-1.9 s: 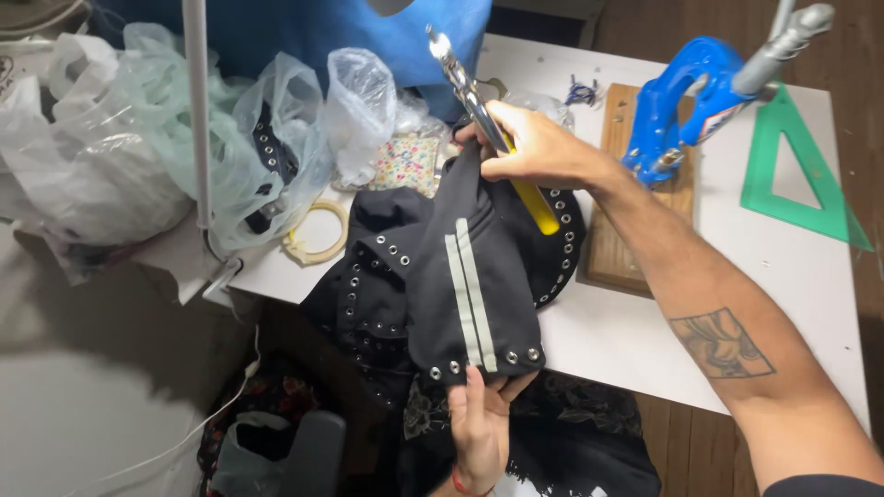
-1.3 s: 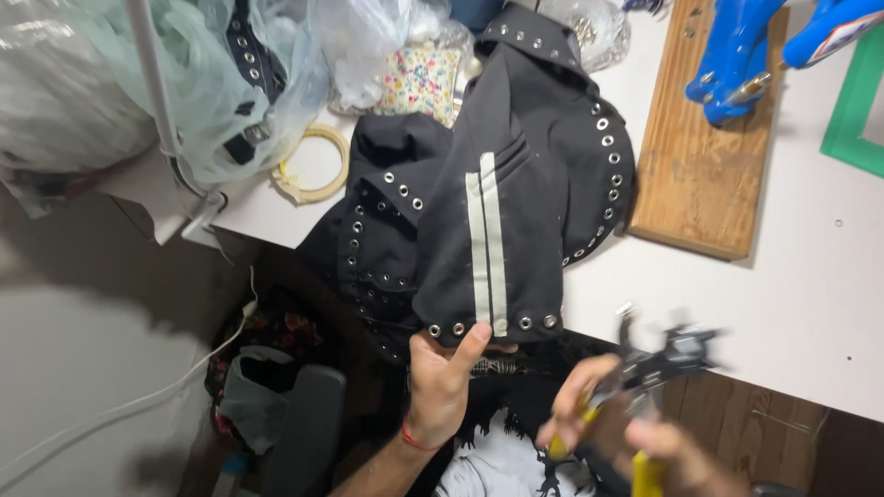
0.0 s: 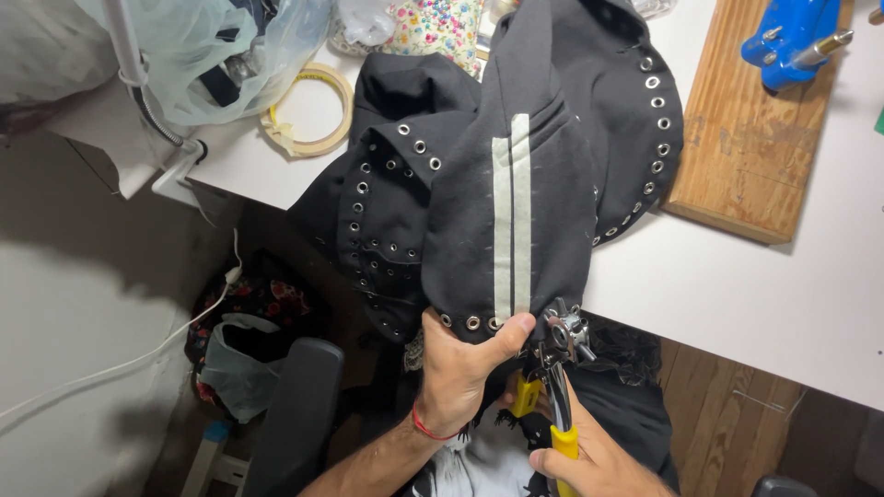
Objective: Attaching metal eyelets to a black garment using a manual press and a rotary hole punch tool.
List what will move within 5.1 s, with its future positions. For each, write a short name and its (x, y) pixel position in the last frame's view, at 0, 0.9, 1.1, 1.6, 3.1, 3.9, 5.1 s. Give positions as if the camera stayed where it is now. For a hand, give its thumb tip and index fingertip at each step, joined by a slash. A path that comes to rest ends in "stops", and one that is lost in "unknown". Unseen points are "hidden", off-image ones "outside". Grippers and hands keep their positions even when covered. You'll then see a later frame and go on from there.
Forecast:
black garment with metal eyelets: (497, 173) (487, 174) (490, 173) (489, 174) (483, 181) (469, 186) hidden
rotary hole punch with yellow handles: hidden (552, 371) (556, 373) (563, 376) (550, 373) (520, 376) (495, 334)
left hand: (529, 314)/(511, 285) (520, 311)/(508, 333) (520, 313)/(503, 328) (513, 312)/(491, 274) (508, 313)/(494, 300) (496, 347)/(465, 312) unknown

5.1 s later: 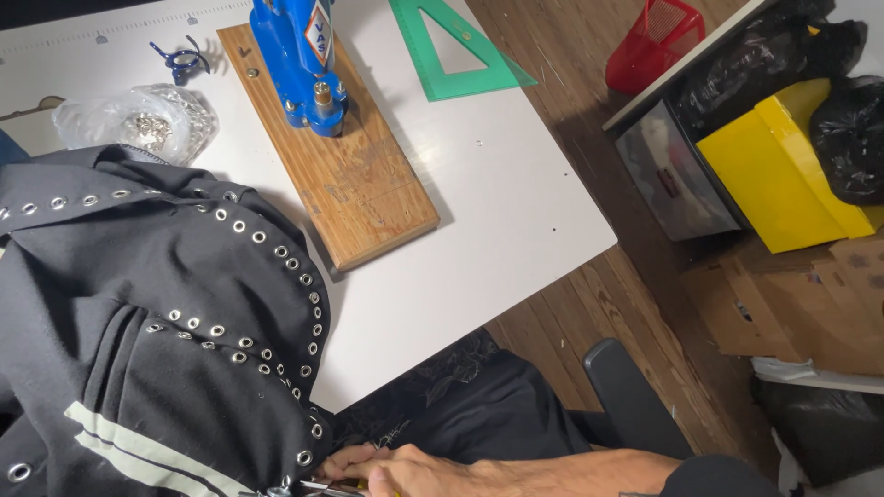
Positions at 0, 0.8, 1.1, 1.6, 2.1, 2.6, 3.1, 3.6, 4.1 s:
black garment with metal eyelets: hidden (179, 382) (139, 410) (152, 400) (111, 431) (66, 460) (103, 440) (96, 451) (92, 456)
rotary hole punch with yellow handles: (318, 487) (387, 462) (391, 450) (404, 462) (384, 461) (375, 461) (380, 453) (400, 432) (398, 428)
right hand: (366, 474)/(331, 472) outside/(386, 490) outside/(378, 494) outside outside/(353, 464) outside/(341, 464) outside/(348, 459) outside/(382, 455) (420, 491)/(392, 468)

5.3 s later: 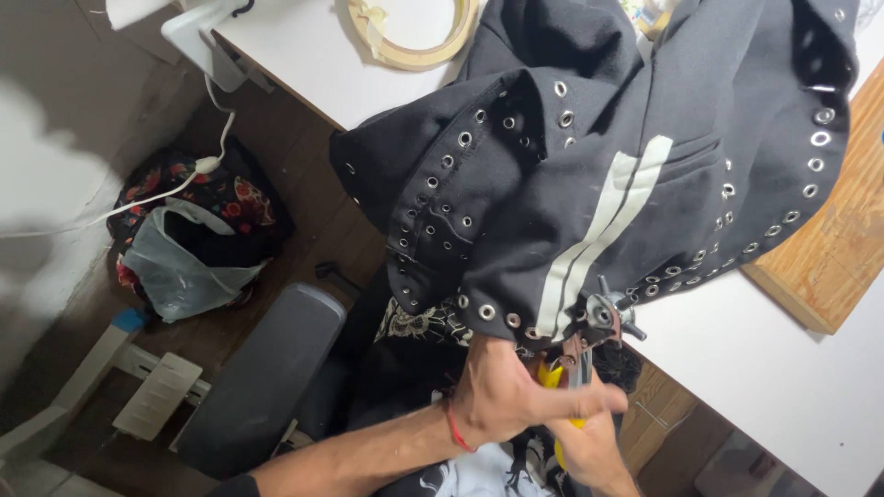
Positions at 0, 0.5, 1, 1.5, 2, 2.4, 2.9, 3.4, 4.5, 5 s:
black garment with metal eyelets: (601, 166) (599, 169) (599, 166) (605, 166) (600, 172) (601, 172) (592, 175) (592, 164) (591, 169) (578, 167)
rotary hole punch with yellow handles: (577, 359) (582, 358) (595, 364) (583, 378) (569, 389) (566, 397) (578, 370) (575, 361) (579, 362) (592, 359)
left hand: (612, 394)/(527, 265) (596, 399)/(583, 360) (628, 417)/(610, 361) (593, 315)/(562, 263) (576, 321)/(551, 297) (574, 320)/(513, 241) (571, 315)/(535, 259) (577, 304)/(537, 258) (574, 306)/(570, 303) (573, 306)/(568, 327)

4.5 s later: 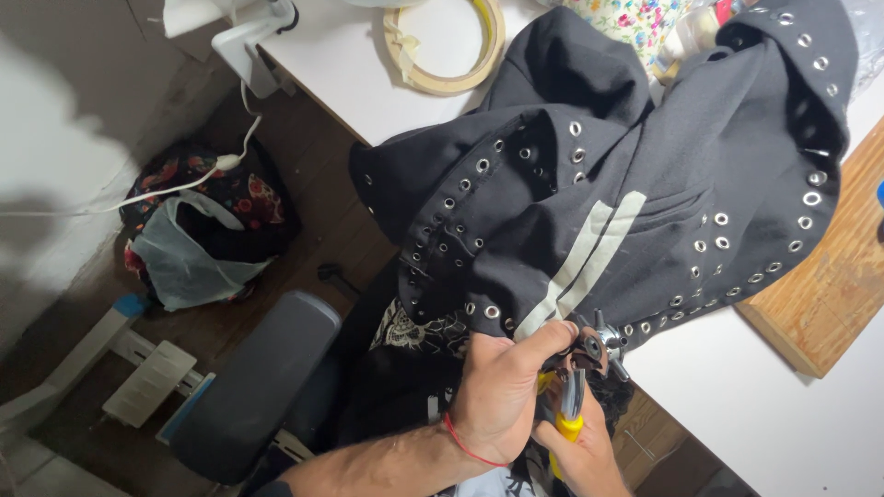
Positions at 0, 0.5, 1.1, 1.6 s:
rotary hole punch with yellow handles: (573, 381) (586, 379) (603, 374) (598, 375)
left hand: (575, 325)/(571, 321) (574, 325)/(568, 345) (568, 316)/(561, 310) (567, 322)/(574, 348)
right hand: (535, 424)/(537, 388) (545, 423)/(541, 376) (554, 427)/(562, 374) (546, 411)/(552, 378)

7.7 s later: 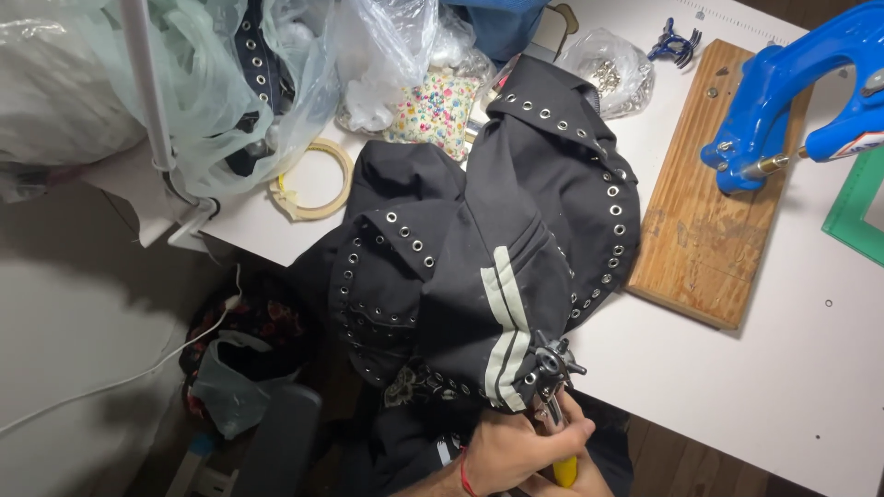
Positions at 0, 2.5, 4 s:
rotary hole punch with yellow handles: (552, 403) (543, 395) (535, 420)
left hand: (589, 425)/(573, 409) (538, 367)/(514, 340) (495, 361)/(480, 360)
right hand: (518, 478)/(551, 390) (502, 434)/(509, 386) (519, 473)/(495, 399)

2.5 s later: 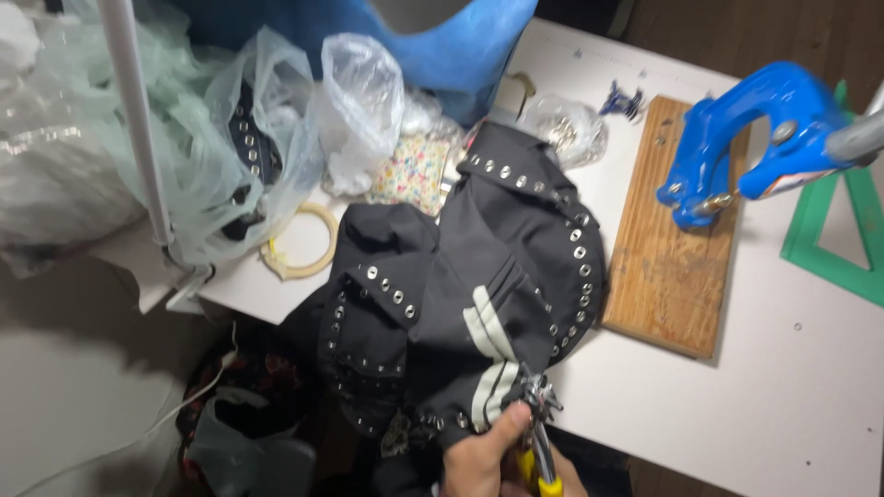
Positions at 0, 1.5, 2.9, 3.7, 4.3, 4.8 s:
black garment with metal eyelets: (463, 283) (454, 290) (438, 304) (457, 303) (459, 299) (464, 294)
rotary hole punch with yellow handles: (539, 435) (531, 462) (553, 444) (547, 443) (528, 451) (561, 441)
left hand: (527, 407)/(504, 380) (483, 403)/(469, 402) (482, 402)/(463, 420) (542, 447)/(519, 444) outside/(536, 488) (541, 476)/(532, 417)
right hand: (500, 478)/(505, 426) outside/(491, 441) (523, 496)/(525, 485) outside/(526, 461) unknown

